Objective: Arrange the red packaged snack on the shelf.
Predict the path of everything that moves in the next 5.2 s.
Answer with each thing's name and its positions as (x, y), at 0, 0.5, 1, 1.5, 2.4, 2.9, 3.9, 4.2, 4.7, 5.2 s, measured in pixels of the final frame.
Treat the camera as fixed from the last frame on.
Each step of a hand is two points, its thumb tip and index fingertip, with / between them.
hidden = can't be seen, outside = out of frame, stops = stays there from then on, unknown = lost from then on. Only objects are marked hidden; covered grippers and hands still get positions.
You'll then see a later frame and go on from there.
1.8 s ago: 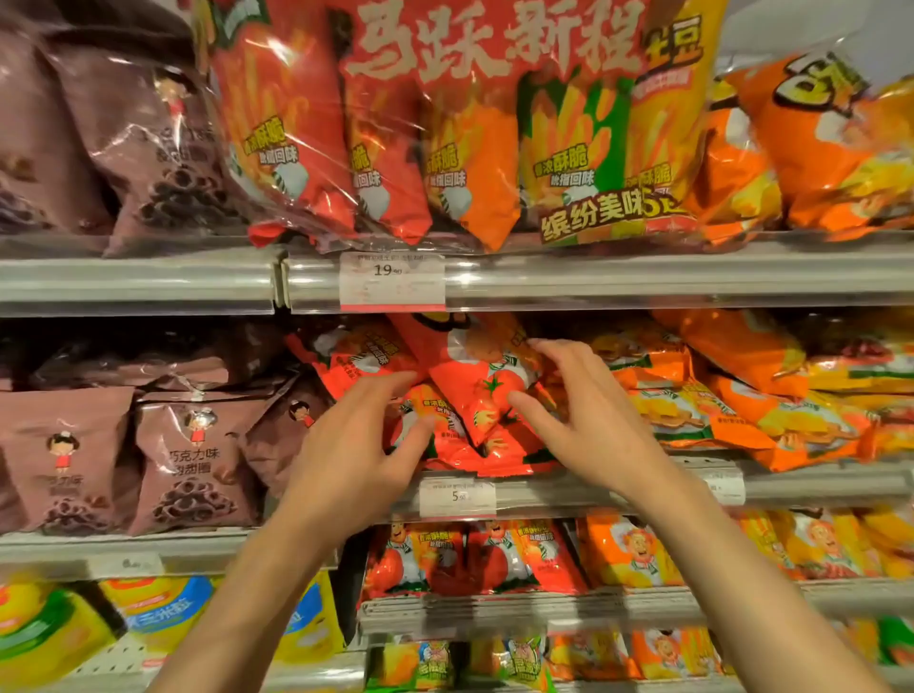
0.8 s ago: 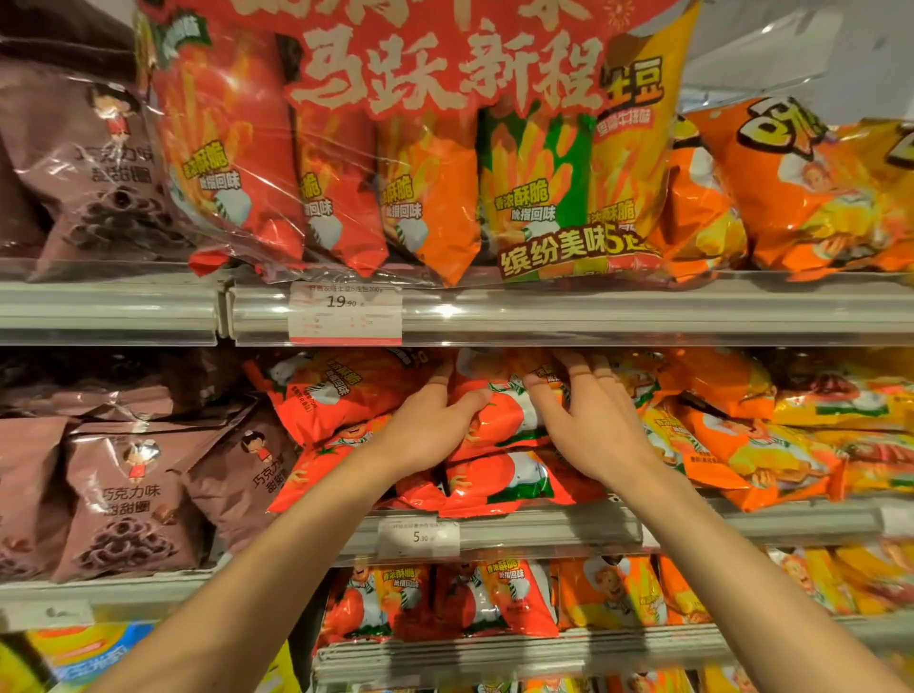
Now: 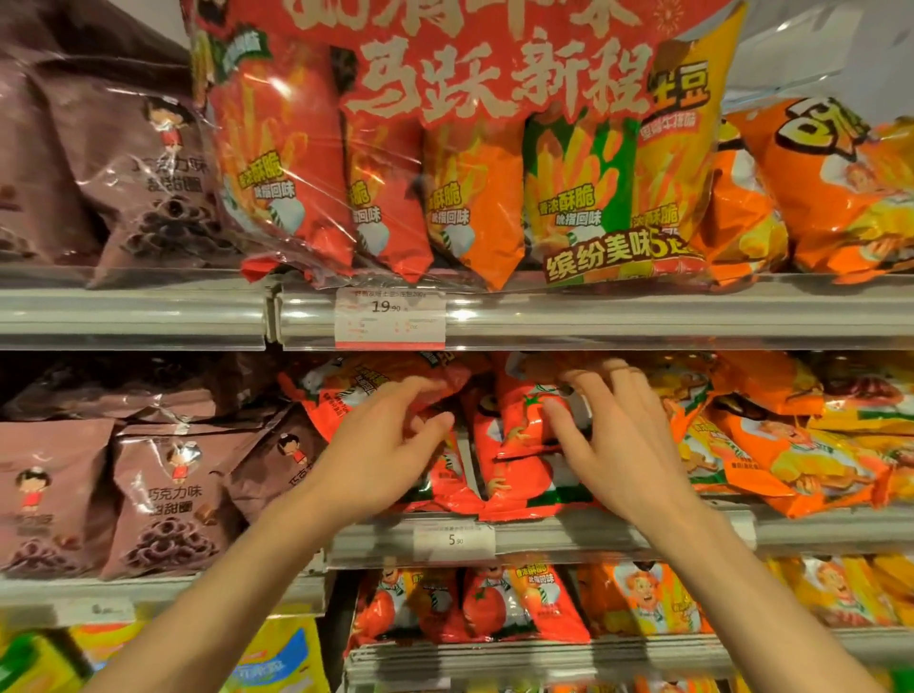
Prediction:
red tomato snack bag: (540, 404) (563, 402) stops
red tomato snack bag: (364, 386) (382, 391) (365, 417) (352, 469) (209, 475) (224, 476) (345, 445) (381, 432) stops
red tomato snack bag: (436, 472) (436, 472) (436, 472) (413, 459) (375, 437) (381, 418) (418, 380) hidden hidden hidden
left hand: (448, 412)/(447, 383) (326, 387)/(318, 368) (308, 391)/(308, 398) (326, 402)/(309, 385) (154, 412)/(137, 382) (179, 418)/(156, 385) (308, 393)/(270, 368) (291, 409)/(274, 376) (258, 475)/(267, 428) (258, 479)/(264, 432)
right hand: (556, 407)/(573, 385) (401, 396)/(435, 422) (395, 370)/(427, 390) (387, 438)/(389, 438) (361, 418)/(421, 397) (369, 420)/(405, 449) (378, 401)/(400, 407) (412, 399)/(437, 383) (355, 440)/(407, 394) (360, 442)/(411, 391)

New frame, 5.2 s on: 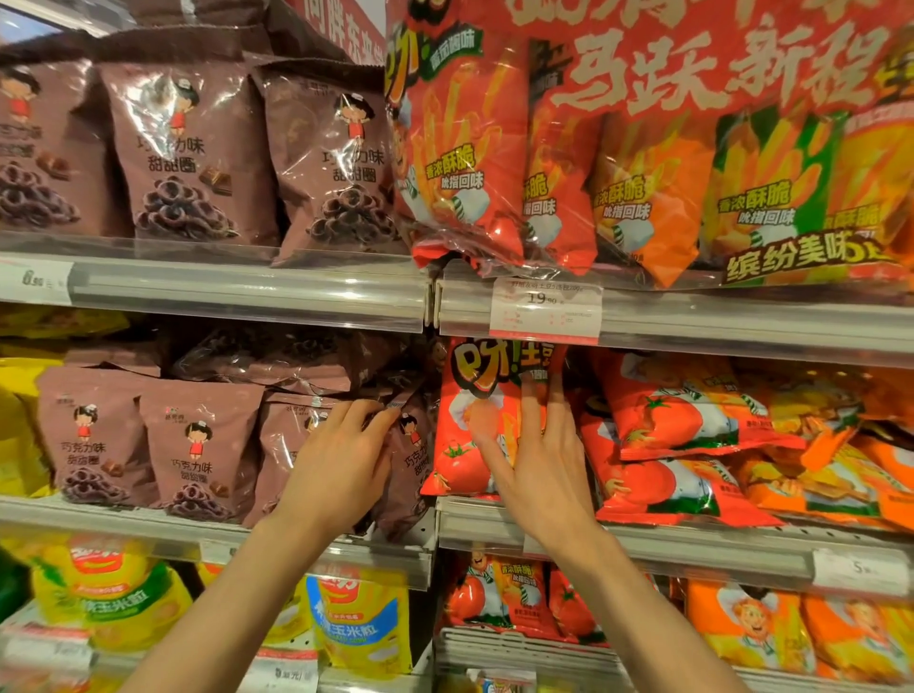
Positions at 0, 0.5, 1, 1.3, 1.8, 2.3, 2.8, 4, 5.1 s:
red tomato snack bag: (683, 410) (683, 410) (683, 410) (683, 410) (691, 411) (658, 417) (660, 420) (677, 453) (522, 452)
red tomato snack bag: (671, 489) (671, 489) (671, 489) (671, 489) (671, 489) (671, 489) (671, 489) hidden (603, 414)
orange snack bag: (811, 410) (811, 410) (811, 410) (811, 410) (811, 410) (768, 404) (809, 399) (821, 409) (821, 409)
left hand: (380, 454)/(386, 411) (415, 467)/(417, 438) (547, 517)/(549, 497) (638, 486)/(628, 462) (706, 401)/(620, 373) (658, 400)/(583, 365) (654, 399)/(590, 370) (675, 388)/(602, 355) (509, 400)/(474, 353)
right hand: (481, 429)/(526, 385) (556, 497)/(561, 468) (756, 551)/(744, 541) (834, 507)/(814, 491) (810, 433)/(808, 406) (774, 422)/(780, 388) (797, 418)/(815, 414) (747, 435)/(732, 442) (609, 401)/(632, 384)

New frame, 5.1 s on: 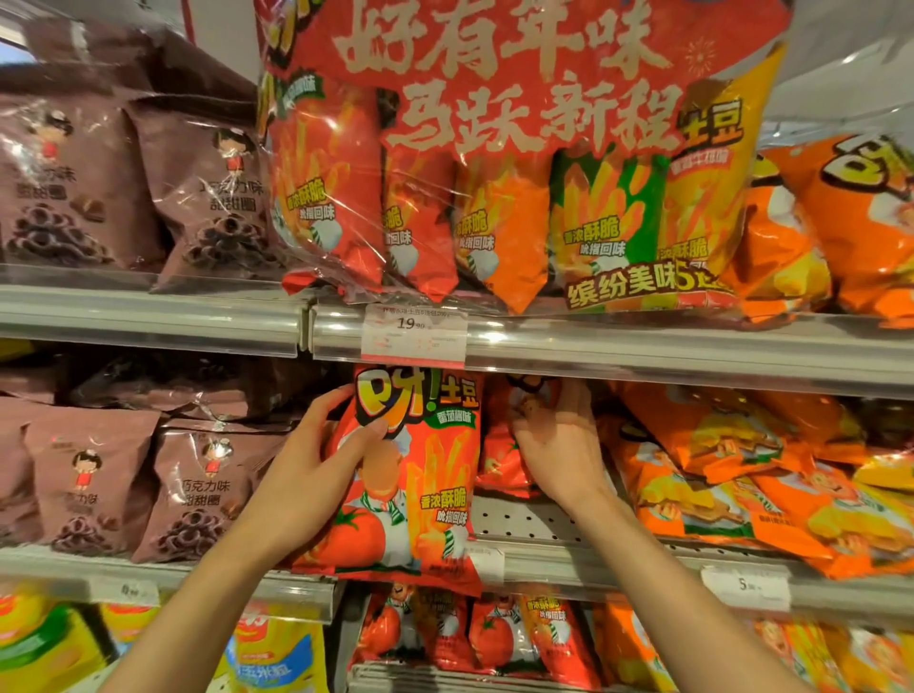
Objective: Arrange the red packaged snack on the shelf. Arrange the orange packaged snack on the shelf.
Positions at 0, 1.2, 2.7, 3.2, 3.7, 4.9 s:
red tomato snack bag: (404, 476) (460, 467) (524, 451) stops
red tomato snack bag: (390, 444) (390, 444) (414, 444) stops
red tomato snack bag: (514, 436) (550, 428) hidden (602, 460) (602, 460) hidden
left hand: (377, 424)/(362, 377) (437, 422)/(414, 384) (425, 468)/(404, 419) (478, 580)/(476, 553) (649, 622)/(638, 590) (695, 406)/(645, 390)
right hand: (514, 423)/(540, 406) (545, 402)/(553, 399) (530, 448)/(583, 407) (625, 624)/(618, 609) (817, 645)/(799, 632) (791, 455)/(789, 426)

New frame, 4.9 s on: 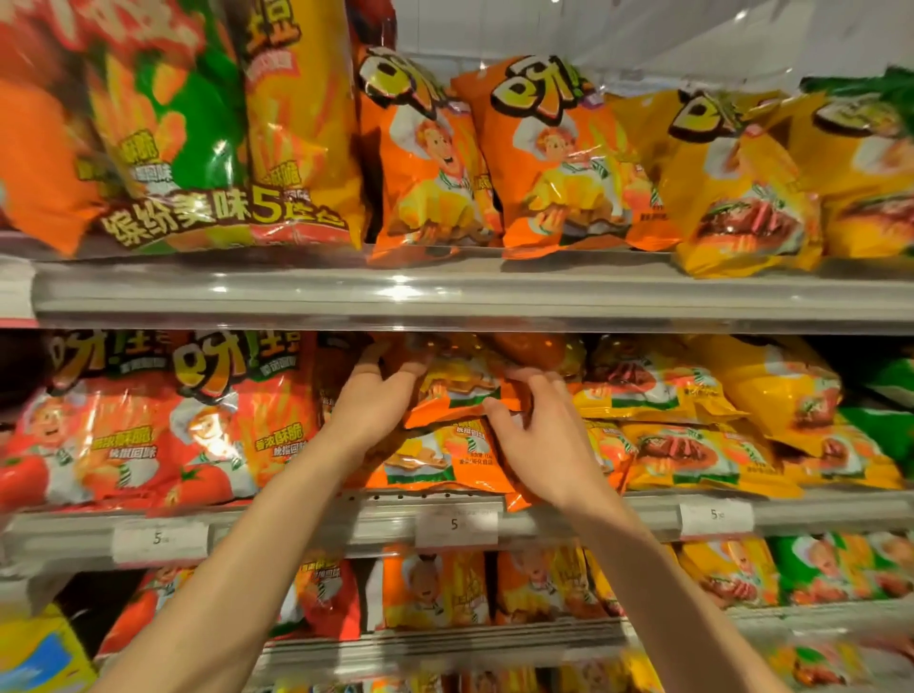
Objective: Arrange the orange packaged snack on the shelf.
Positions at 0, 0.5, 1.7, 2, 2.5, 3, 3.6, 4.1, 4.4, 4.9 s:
orange snack bag: (457, 383) (424, 398) (423, 398) (421, 400) (422, 399) (422, 415) (372, 453) (241, 451) (227, 453) (252, 449)
orange snack bag: (436, 457) (436, 457) (436, 457) (436, 457) (436, 457) (436, 457) (423, 442) (413, 430) (403, 425) (410, 394)
orange snack bag: (540, 353) (540, 353) (521, 366) (522, 370) (586, 371) stops
left hand: (419, 354)/(392, 341) (404, 373)/(367, 346) (397, 374)/(358, 352) (398, 373)/(360, 350) (399, 374)/(363, 348) (399, 394)/(371, 352) (335, 422)/(306, 367) (188, 414)/(153, 366) (170, 412)/(139, 363) (201, 414)/(165, 367)
right hand: (492, 396)/(507, 368) (499, 380)/(485, 381) (521, 376)/(561, 354) (507, 390)/(563, 386) (550, 382)/(615, 379) (496, 376)/(520, 367) (409, 424)/(459, 377) (373, 409)/(451, 381) (378, 410)/(439, 371) (387, 385)/(455, 355)

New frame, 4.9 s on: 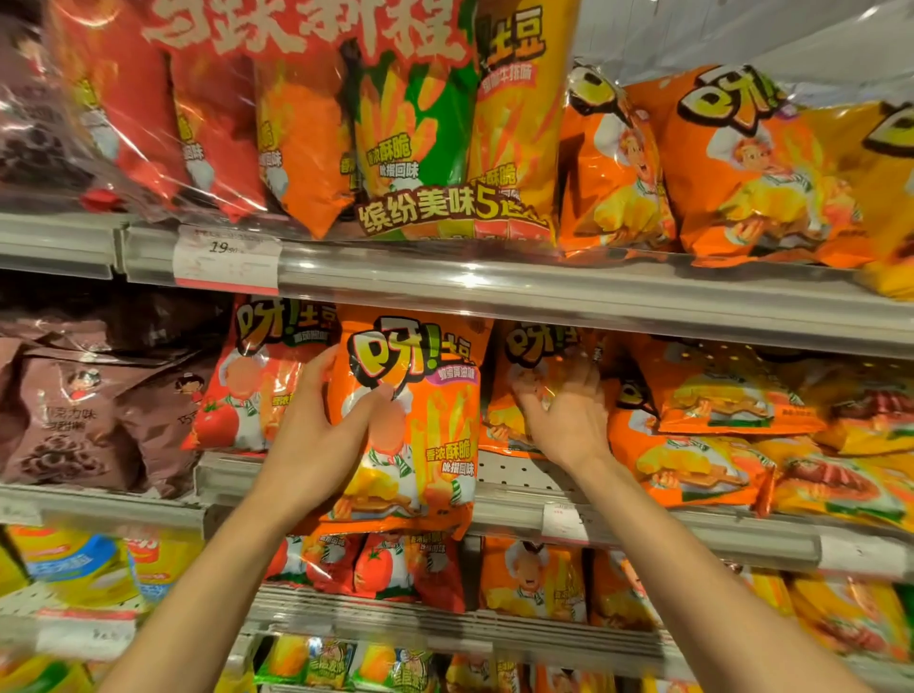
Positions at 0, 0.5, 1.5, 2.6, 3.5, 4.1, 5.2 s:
orange snack bag: (407, 421) (411, 422) (534, 408) (543, 406) stops
orange snack bag: (718, 389) (718, 389) (718, 389) (718, 389) (718, 389) (729, 390) (733, 413)
left hand: (383, 385)/(346, 340) (385, 387)/(345, 343) (448, 402)/(429, 366) (457, 441)/(452, 403) (691, 478)/(678, 466) (728, 391)/(682, 360) (721, 424)/(698, 383)
right hand: (518, 378)/(580, 355) (540, 367)/(596, 357) (567, 363)/(609, 353) (584, 438)/(604, 403) (854, 502)/(871, 528) (817, 421)/(813, 396) (808, 387)/(810, 377)

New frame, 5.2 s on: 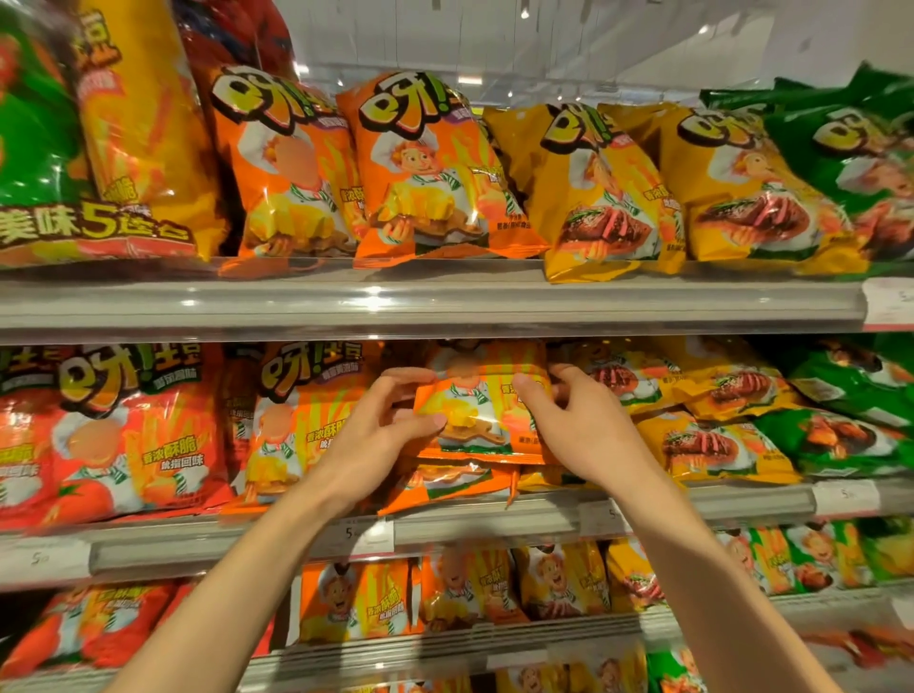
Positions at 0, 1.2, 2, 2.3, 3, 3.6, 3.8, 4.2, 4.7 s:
orange snack bag: (483, 403) (294, 458) (296, 454) (299, 453) (324, 454) (434, 421) (428, 420) (425, 418) (418, 414)
orange snack bag: (450, 483) (441, 444) (424, 404) (428, 398) (429, 396) hidden hidden hidden hidden
left hand: (444, 417)/(434, 380) (262, 410)/(218, 377) (261, 401)/(216, 374) (265, 402)/(223, 372) (299, 408)/(256, 373) (335, 428)/(300, 387) (332, 434)/(301, 385) (333, 437)/(307, 390) (313, 452)/(298, 410)
right hand: (520, 371)/(551, 360) (405, 424)/(474, 393) (432, 387)/(476, 382) (431, 393)/(488, 373) (430, 367)/(448, 372) (453, 372)/(497, 351) (413, 405)/(469, 369) (403, 420)/(454, 375) (416, 444)/(460, 397)

